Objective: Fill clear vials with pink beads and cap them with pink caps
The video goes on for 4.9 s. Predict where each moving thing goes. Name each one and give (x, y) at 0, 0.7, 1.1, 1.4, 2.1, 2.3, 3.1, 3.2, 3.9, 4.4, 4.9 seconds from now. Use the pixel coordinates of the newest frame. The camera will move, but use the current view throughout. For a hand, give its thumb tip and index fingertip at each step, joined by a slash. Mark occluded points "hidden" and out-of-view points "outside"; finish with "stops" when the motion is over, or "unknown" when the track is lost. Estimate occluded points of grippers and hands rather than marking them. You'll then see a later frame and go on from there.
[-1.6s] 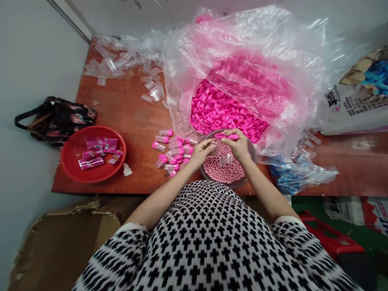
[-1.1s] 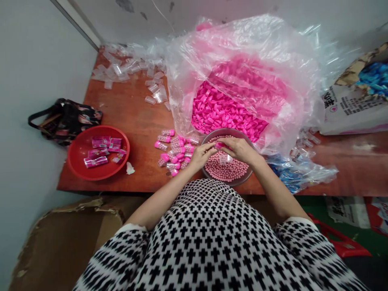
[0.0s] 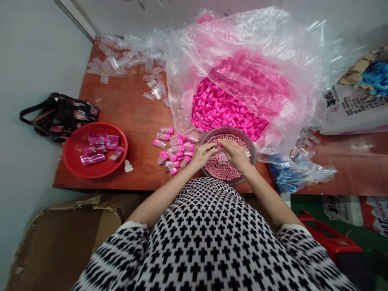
clear plastic vial: (214, 147) (216, 149) (216, 152) (218, 152) (211, 149) (216, 152) (200, 144) (186, 139) hidden hidden hidden
pink flip cap: (219, 146) (222, 147) (222, 151) (225, 151) (222, 148) (224, 152) (207, 143) (193, 137) hidden hidden hidden
clear plastic vial: hidden hidden hidden hidden hidden hidden hidden hidden (216, 158) (208, 153) (204, 150)
left hand: (217, 150)/(219, 145) (219, 152)/(221, 147) (220, 154)/(223, 151) (222, 155)/(225, 151) (215, 150)/(217, 145) (219, 154)/(222, 150) (201, 144)/(204, 141) (190, 140)/(192, 137) (217, 160)/(218, 156) (211, 153)/(212, 150) (206, 152)/(208, 147)
right hand: (222, 149)/(217, 142) (222, 151)/(222, 144) (220, 156)/(223, 155) (221, 156)/(225, 155) (232, 150)/(228, 146) (230, 150)/(222, 152) (215, 143)/(211, 144) (221, 144)/(219, 143) (220, 157)/(223, 155) (222, 146)/(221, 147) (216, 154)/(213, 151)

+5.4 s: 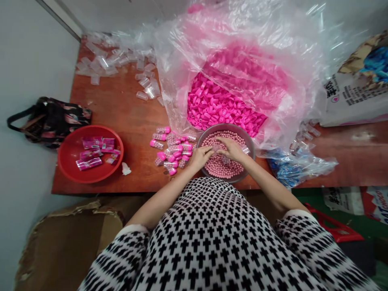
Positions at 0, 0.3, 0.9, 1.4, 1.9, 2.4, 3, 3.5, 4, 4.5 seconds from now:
clear plastic vial: (212, 150) (206, 149) (213, 147) (215, 148) (214, 149) (205, 144) (207, 127) (213, 134) (215, 142) (215, 144)
pink flip cap: hidden hidden hidden hidden hidden hidden (224, 117) (223, 137) (222, 140) (221, 143)
left hand: (215, 151)/(216, 149) (208, 149)/(210, 147) (212, 151)/(212, 144) (214, 150)/(217, 146) (214, 150)/(216, 145) (206, 146)/(208, 141) (208, 130)/(210, 126) (216, 136)/(217, 131) (219, 144)/(222, 139) (219, 146)/(221, 141)
right hand: (216, 152)/(212, 142) (222, 142)/(219, 143) (216, 152)/(217, 147) (220, 151)/(215, 147) (219, 150)/(214, 138) (206, 108)/(204, 109) (227, 112)/(223, 111) (224, 133)/(218, 125) (225, 145)/(219, 135) (223, 149)/(218, 139)

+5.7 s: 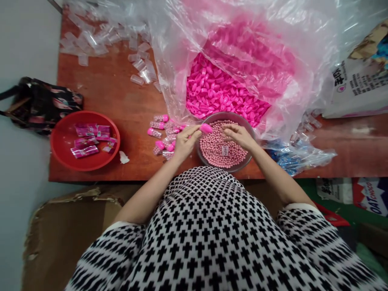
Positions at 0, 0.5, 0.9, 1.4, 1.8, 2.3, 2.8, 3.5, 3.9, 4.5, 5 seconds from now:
clear plastic vial: (225, 150) (224, 152) (216, 139) (201, 135) (215, 136) (215, 137) (206, 131) (211, 109) (215, 117) (213, 128) (210, 129)
pink flip cap: hidden hidden hidden hidden hidden hidden hidden (223, 100) (224, 112) (219, 124) (217, 123)
left hand: (200, 132)/(202, 127) (210, 146)/(211, 141) (216, 143)/(219, 137) (204, 137)/(205, 132) (216, 138)/(217, 133) (217, 140)/(219, 134) (208, 131)/(209, 127) (211, 112)/(212, 108) (215, 120)/(217, 115) (219, 132)/(221, 129) (218, 136)/(216, 141)
right hand: (223, 132)/(220, 133) (221, 151)/(224, 148) (222, 137)/(220, 136) (213, 143)/(211, 141) (221, 140)/(220, 130) (221, 141)/(216, 139) (230, 92)/(226, 92) (225, 102)/(221, 102) (225, 120)/(224, 113) (223, 131)/(219, 126) (220, 135)/(209, 124)

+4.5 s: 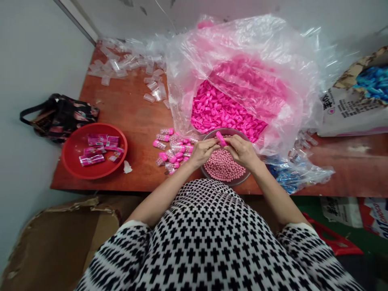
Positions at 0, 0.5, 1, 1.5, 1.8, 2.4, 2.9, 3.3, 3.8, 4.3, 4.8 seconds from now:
clear plastic vial: (216, 143) (213, 144) (212, 143) (209, 140) (173, 138) hidden hidden hidden hidden hidden hidden
pink flip cap: (221, 140) (219, 139) (217, 138) (213, 136) (180, 135) hidden hidden hidden hidden hidden hidden
clear plastic vial: hidden hidden hidden hidden (236, 152) (242, 155) (217, 153) (216, 152) (217, 150) (211, 143) (206, 128)
left hand: (221, 147)/(223, 144) (220, 150)/(218, 154) (217, 143)/(216, 142) (213, 140)/(213, 139) (179, 138)/(178, 136) (214, 147)/(215, 142) (214, 152)/(216, 147) (215, 155)/(216, 148) (219, 153)/(221, 147) (212, 148)/(214, 143) (207, 134)/(208, 129)
right hand: (225, 147)/(221, 142) (222, 149)/(212, 139) (212, 153)/(217, 131) (206, 150)/(211, 131) (214, 124)/(214, 118) (241, 153)/(241, 153) (221, 156)/(220, 157) (219, 156)/(219, 152) (223, 153)/(218, 149) (226, 118)/(224, 116) (219, 122)/(219, 120)

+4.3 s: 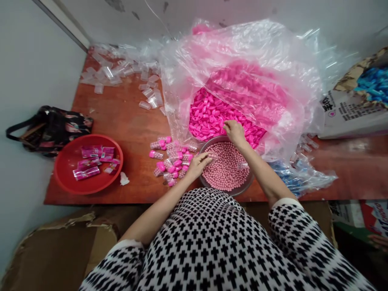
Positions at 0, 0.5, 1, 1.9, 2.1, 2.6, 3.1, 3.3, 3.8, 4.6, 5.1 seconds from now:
clear plastic vial: (211, 156) (205, 141) (208, 149) (214, 162) (212, 164) (213, 166) (211, 163) (208, 161) (214, 164) (170, 147) hidden
pink flip cap: hidden (223, 129) (223, 144) (222, 157) (219, 158) (220, 160) (219, 158) (221, 157) (221, 161) hidden hidden
left hand: (211, 159)/(213, 153) (206, 145)/(207, 139) (210, 149)/(211, 143) (215, 160)/(218, 154) (218, 162)/(222, 156) (218, 164)/(222, 159) (214, 160)/(216, 153) (211, 158)/(212, 150) (216, 163)/(219, 158) (176, 148)/(177, 144) (185, 152)/(187, 148)
right hand: (225, 126)/(223, 123) (219, 131)/(218, 128) (228, 141)/(227, 140) (223, 161)/(219, 154) (220, 161)/(218, 156) (221, 166)/(219, 161) (226, 163)/(221, 154) (234, 162)/(228, 153) (223, 159)/(218, 161) (219, 137)/(218, 138) (196, 130)/(195, 130)

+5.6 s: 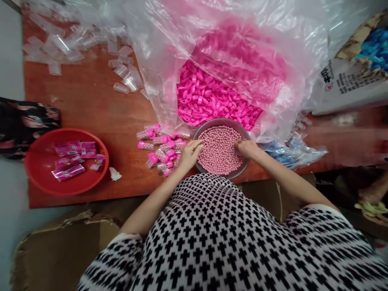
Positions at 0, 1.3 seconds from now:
clear plastic vial: (238, 149) (212, 153)
left hand: (203, 145)/(205, 142) (209, 152)/(210, 144)
right hand: (239, 151)/(238, 147) (212, 154)/(212, 149)

